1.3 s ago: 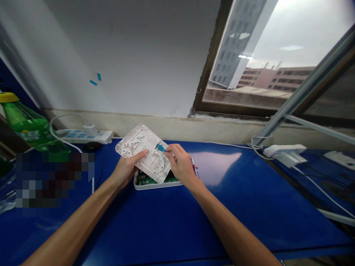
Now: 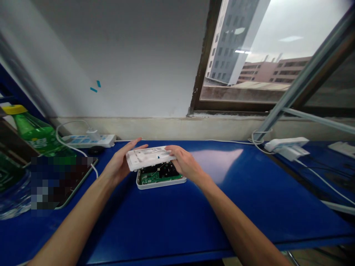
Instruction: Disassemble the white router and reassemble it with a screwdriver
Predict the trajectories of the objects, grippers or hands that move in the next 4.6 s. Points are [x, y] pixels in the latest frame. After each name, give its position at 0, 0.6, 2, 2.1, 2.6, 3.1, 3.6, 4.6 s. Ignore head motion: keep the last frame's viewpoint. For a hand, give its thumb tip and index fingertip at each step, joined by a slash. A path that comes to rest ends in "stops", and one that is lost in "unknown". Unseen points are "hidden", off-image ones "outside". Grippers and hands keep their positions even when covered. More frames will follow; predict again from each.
white vented router cover: [151, 157] [135, 154] [163, 167] [163, 168] [162, 169] [163, 169] [164, 170] [166, 168]
small clear and red screwdriver: [198, 181] [198, 181] [198, 181] [198, 181] [198, 181] [198, 181] [195, 175] [185, 161]
left hand: [137, 140]/[143, 138] [126, 141]/[122, 128] [155, 160]/[154, 154] [156, 161]/[155, 155] [150, 185]/[154, 157] [152, 186]/[154, 159] [155, 184]/[156, 157] [173, 164]/[174, 160]
right hand: [175, 158]/[167, 154] [161, 170]/[164, 142] [177, 185]/[169, 157] [177, 187]/[169, 157] [174, 182]/[168, 159] [173, 180]/[169, 159] [176, 170]/[174, 156] [190, 171]/[188, 163]

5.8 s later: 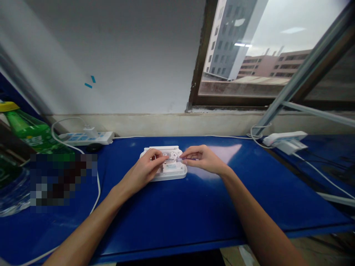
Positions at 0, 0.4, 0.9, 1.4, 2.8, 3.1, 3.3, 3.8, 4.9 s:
small clear and red screwdriver: [177, 158] [172, 162] [173, 163] [168, 166] [174, 155] [171, 154] [170, 155] [162, 155] [165, 156]
small round black object: hidden hidden hidden hidden hidden hidden hidden [206, 132] [225, 140]
left hand: [159, 164]/[171, 158] [168, 166]/[169, 156] [170, 167]/[169, 163] [169, 169]/[170, 164] [166, 162]/[165, 156] [164, 161]/[163, 155] [163, 161]/[163, 156] [158, 159]/[160, 155] [160, 161]/[162, 156]
right hand: [183, 164]/[180, 159] [177, 168]/[175, 163] [176, 167]/[179, 158] [172, 170]/[178, 162] unknown

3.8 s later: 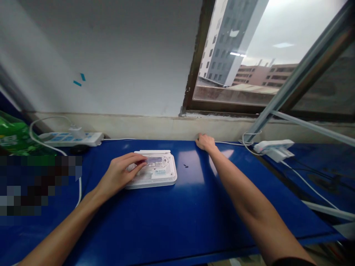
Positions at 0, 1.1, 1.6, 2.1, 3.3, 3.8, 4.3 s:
small clear and red screwdriver: [150, 160] [153, 161] [153, 161] [151, 161] [152, 161] [155, 169] [169, 161]
small round black object: [199, 137] [216, 146] stops
small black mount bracket: hidden hidden [315, 174] hidden [229, 147] stops
left hand: [146, 164]/[148, 160] [148, 166]/[150, 161] [148, 166]/[150, 160] [147, 165]/[149, 160] [147, 166]/[151, 161] [156, 172]/[158, 154] [159, 146]/[165, 136]
right hand: [197, 139]/[199, 138] [305, 163]/[318, 159] [316, 162]/[311, 167] unknown

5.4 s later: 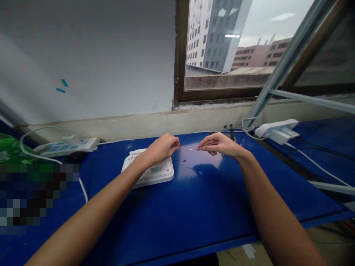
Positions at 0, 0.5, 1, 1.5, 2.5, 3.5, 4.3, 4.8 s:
small clear and red screwdriver: [199, 149] [179, 151] [174, 153] [175, 153] [174, 148] [168, 146] [163, 143] [162, 143]
tiny dark screw: [179, 149] [164, 150] [164, 154] [165, 155] [163, 151] [161, 154] hidden hidden
left hand: [176, 148]/[178, 149] [161, 151]/[163, 151] [161, 156]/[163, 156] [161, 156]/[164, 157] [153, 158]/[156, 152] [153, 159]/[154, 153] [151, 169]/[152, 154] [152, 173]/[153, 153]
right hand: [201, 150]/[198, 150] [180, 153]/[180, 152] [176, 155]/[175, 154] [176, 156]/[175, 155] [172, 151]/[174, 150] [171, 148]/[165, 153] [160, 139]/[159, 128] [162, 137]/[155, 131]

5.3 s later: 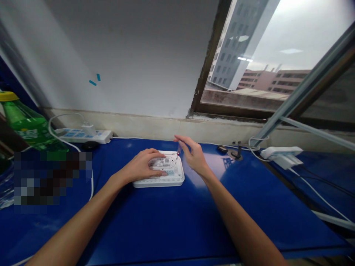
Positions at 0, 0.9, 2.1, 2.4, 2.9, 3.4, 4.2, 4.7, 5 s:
right hand: [180, 142]/[174, 136] [180, 143]/[176, 139] [179, 144]/[175, 140] [180, 145]/[175, 137] [181, 146]/[176, 137] [178, 147]/[174, 138] [176, 149]/[174, 137] [176, 151]/[173, 139] [174, 151]/[173, 142]

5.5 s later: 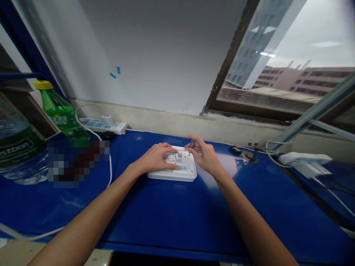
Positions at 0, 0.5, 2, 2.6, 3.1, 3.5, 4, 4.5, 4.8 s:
white vented router cover: [172, 163] [172, 163] [173, 163] [172, 163] [173, 164] [174, 166] [173, 169] stops
small clear and red screwdriver: [191, 146] [192, 146] [194, 145] [193, 146] [211, 150] [213, 150] [216, 146] [210, 143] [205, 144]
left hand: [179, 169]/[179, 153] [179, 169]/[180, 153] [178, 168]/[179, 153] [179, 169]/[179, 153] [180, 167]/[178, 153] [181, 162]/[175, 152] [181, 164]/[173, 154] stops
right hand: [189, 149]/[187, 139] [188, 148]/[188, 135] [190, 148]/[190, 135] [189, 149]/[189, 136] [207, 148]/[210, 137] [209, 150]/[209, 140] [211, 144]/[216, 135] [207, 141]/[214, 132] [203, 142]/[211, 133]

